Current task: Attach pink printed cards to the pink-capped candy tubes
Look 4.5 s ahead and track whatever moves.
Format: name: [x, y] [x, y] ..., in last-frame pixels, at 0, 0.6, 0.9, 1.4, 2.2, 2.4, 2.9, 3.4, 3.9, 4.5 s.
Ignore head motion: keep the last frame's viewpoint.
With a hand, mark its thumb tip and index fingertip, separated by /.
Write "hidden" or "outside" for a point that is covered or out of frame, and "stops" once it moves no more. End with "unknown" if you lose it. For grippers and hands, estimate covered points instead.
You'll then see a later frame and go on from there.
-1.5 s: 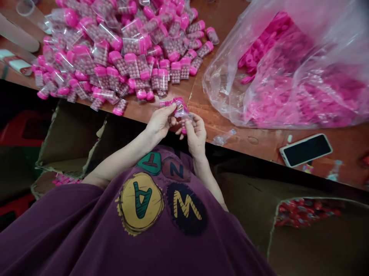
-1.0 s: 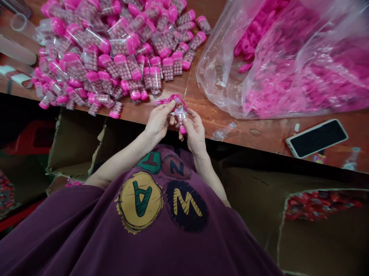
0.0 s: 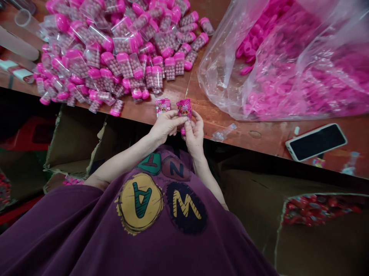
pink-capped candy tube: [184, 123] [181, 121] [182, 125] [185, 127] [187, 128] [200, 121] [193, 119] [191, 115] [204, 112] [208, 114]
pink printed card sleeve: [184, 109] [180, 111] [180, 116] [179, 121] [174, 117] [174, 117] [181, 111] [181, 118] [188, 118] [190, 121]
left hand: [190, 116]/[186, 118] [188, 117]/[182, 122] [176, 106]/[174, 105] [175, 115]/[173, 116] [170, 118]/[166, 120] [168, 115]/[163, 118] [174, 113]/[173, 119] [179, 114]/[181, 122] [183, 121]/[185, 126] [186, 129]/[184, 134]
right hand: [186, 120]/[190, 111] [182, 124]/[186, 115] [181, 128]/[186, 119] [184, 131]/[185, 121] [187, 128]/[189, 120] [199, 123]/[202, 117] [187, 113]/[196, 115] [183, 115]/[191, 116] [196, 111]/[203, 112] [199, 109]/[209, 110]

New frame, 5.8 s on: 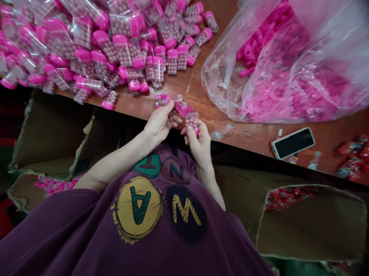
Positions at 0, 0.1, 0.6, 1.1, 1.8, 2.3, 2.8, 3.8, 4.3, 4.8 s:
pink-capped candy tube: [192, 123] [190, 124] [185, 123] [182, 115] [179, 114] [177, 115] [177, 115] [176, 119] stops
pink printed card sleeve: [182, 107] [182, 108] [183, 114] [178, 107] [176, 109] [174, 110] [175, 111] [173, 116] stops
left hand: [175, 96]/[179, 106] [176, 94]/[179, 107] [188, 103]/[183, 118] [189, 106]/[182, 117] [189, 112]/[182, 120] [188, 113]/[181, 120] [186, 119]/[181, 123] [181, 116]/[177, 121] [182, 119]/[178, 120] [181, 119]/[176, 123]
right hand: [188, 124]/[188, 121] [186, 124]/[186, 120] [183, 125]/[189, 112] [184, 126]/[190, 115] [182, 122]/[186, 118] [179, 123]/[183, 120] [180, 123]/[183, 122] [180, 126]/[181, 124] [177, 126]/[179, 125] [176, 126]/[178, 125]

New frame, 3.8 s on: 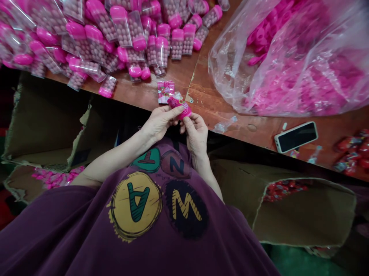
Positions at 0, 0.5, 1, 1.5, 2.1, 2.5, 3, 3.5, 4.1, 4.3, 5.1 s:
pink-capped candy tube: [182, 109] [180, 108] [179, 108] [179, 109] [177, 111] [178, 109] [179, 110] [180, 111] [167, 107] [149, 102] hidden
pink printed card sleeve: [178, 106] [177, 104] [175, 105] [175, 107] [174, 109] [176, 107] [177, 107] [178, 108] [166, 105] [148, 101] hidden
left hand: [187, 105]/[182, 111] [188, 109]/[183, 111] [187, 109]/[181, 113] [189, 111]/[181, 116] [189, 113]/[180, 118] [189, 116]/[183, 113] [186, 110]/[183, 114] [186, 113]/[182, 113] [171, 112]/[169, 115] [148, 102]/[147, 102] [157, 97]/[158, 104]
right hand: [185, 116]/[185, 115] [182, 116]/[184, 115] [181, 116]/[183, 116] [183, 116]/[183, 118] [182, 118]/[181, 121] [186, 113]/[186, 113] [193, 112]/[185, 111] [177, 120]/[184, 110] [162, 118]/[170, 114] [156, 116]/[161, 109] [170, 101]/[168, 100]

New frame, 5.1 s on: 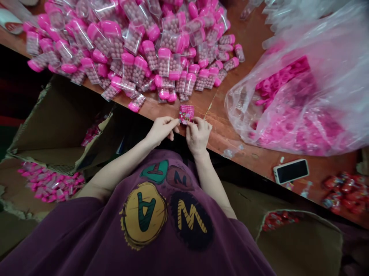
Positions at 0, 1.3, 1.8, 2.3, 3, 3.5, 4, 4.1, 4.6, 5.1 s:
pink-capped candy tube: [137, 103] [137, 103] [137, 103] [137, 103] [137, 103] [147, 100] [150, 104] [149, 108] [184, 124] [213, 134]
pink printed card sleeve: hidden [188, 113] [190, 111] [176, 107] [145, 109] [140, 111] [140, 112] [145, 111] [178, 117] [195, 120]
stack of pink printed cards: [186, 114] [205, 109] [203, 104] [186, 113] stops
left hand: [178, 119]/[179, 126] [192, 112]/[182, 114] [194, 112]/[190, 119] [178, 104]/[174, 113] [150, 111]/[147, 121] [142, 112]/[140, 118] [144, 110]/[142, 114] [148, 109]/[146, 113] [183, 114]/[180, 118] [202, 119]/[194, 126]
right hand: [188, 124]/[185, 121] [205, 112]/[203, 113] [204, 106]/[200, 121] [189, 110]/[193, 110] [150, 113]/[156, 123] [145, 102]/[149, 95] [147, 110]/[150, 98] [152, 110]/[151, 102] [181, 127]/[182, 113] [210, 129]/[211, 131]

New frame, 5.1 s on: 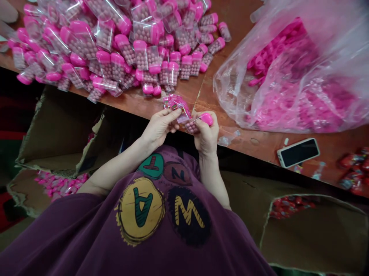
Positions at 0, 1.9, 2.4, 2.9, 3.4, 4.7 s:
pink-capped candy tube: [200, 121] hidden hidden hidden [189, 129] [184, 127]
pink printed card sleeve: [179, 109] [104, 124] [107, 135] [133, 126] [168, 107] [174, 108]
left hand: [186, 106]/[179, 115] [107, 114]/[118, 133] [110, 127]/[116, 139] [134, 121]/[137, 131] [165, 101]/[164, 110] [179, 104]/[177, 119]

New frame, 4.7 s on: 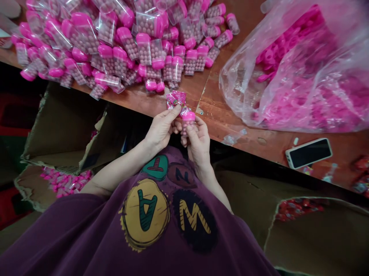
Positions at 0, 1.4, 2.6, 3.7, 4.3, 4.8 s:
pink-capped candy tube: [188, 125] [189, 122] [183, 107] hidden hidden hidden
pink printed card sleeve: [178, 104] [187, 108] [181, 102] hidden hidden hidden
pink-capped candy tube: hidden hidden hidden hidden [175, 73] [207, 118]
left hand: [183, 100]/[181, 116] [194, 119]/[190, 126] [191, 104]/[187, 116] [82, 113]/[94, 113] [158, 89]/[159, 89] [178, 112]/[179, 104]
right hand: [187, 124]/[192, 117] [186, 128]/[194, 117] [181, 117]/[192, 101] [164, 72]/[161, 72] [175, 81]/[178, 70] [200, 114]/[203, 117]

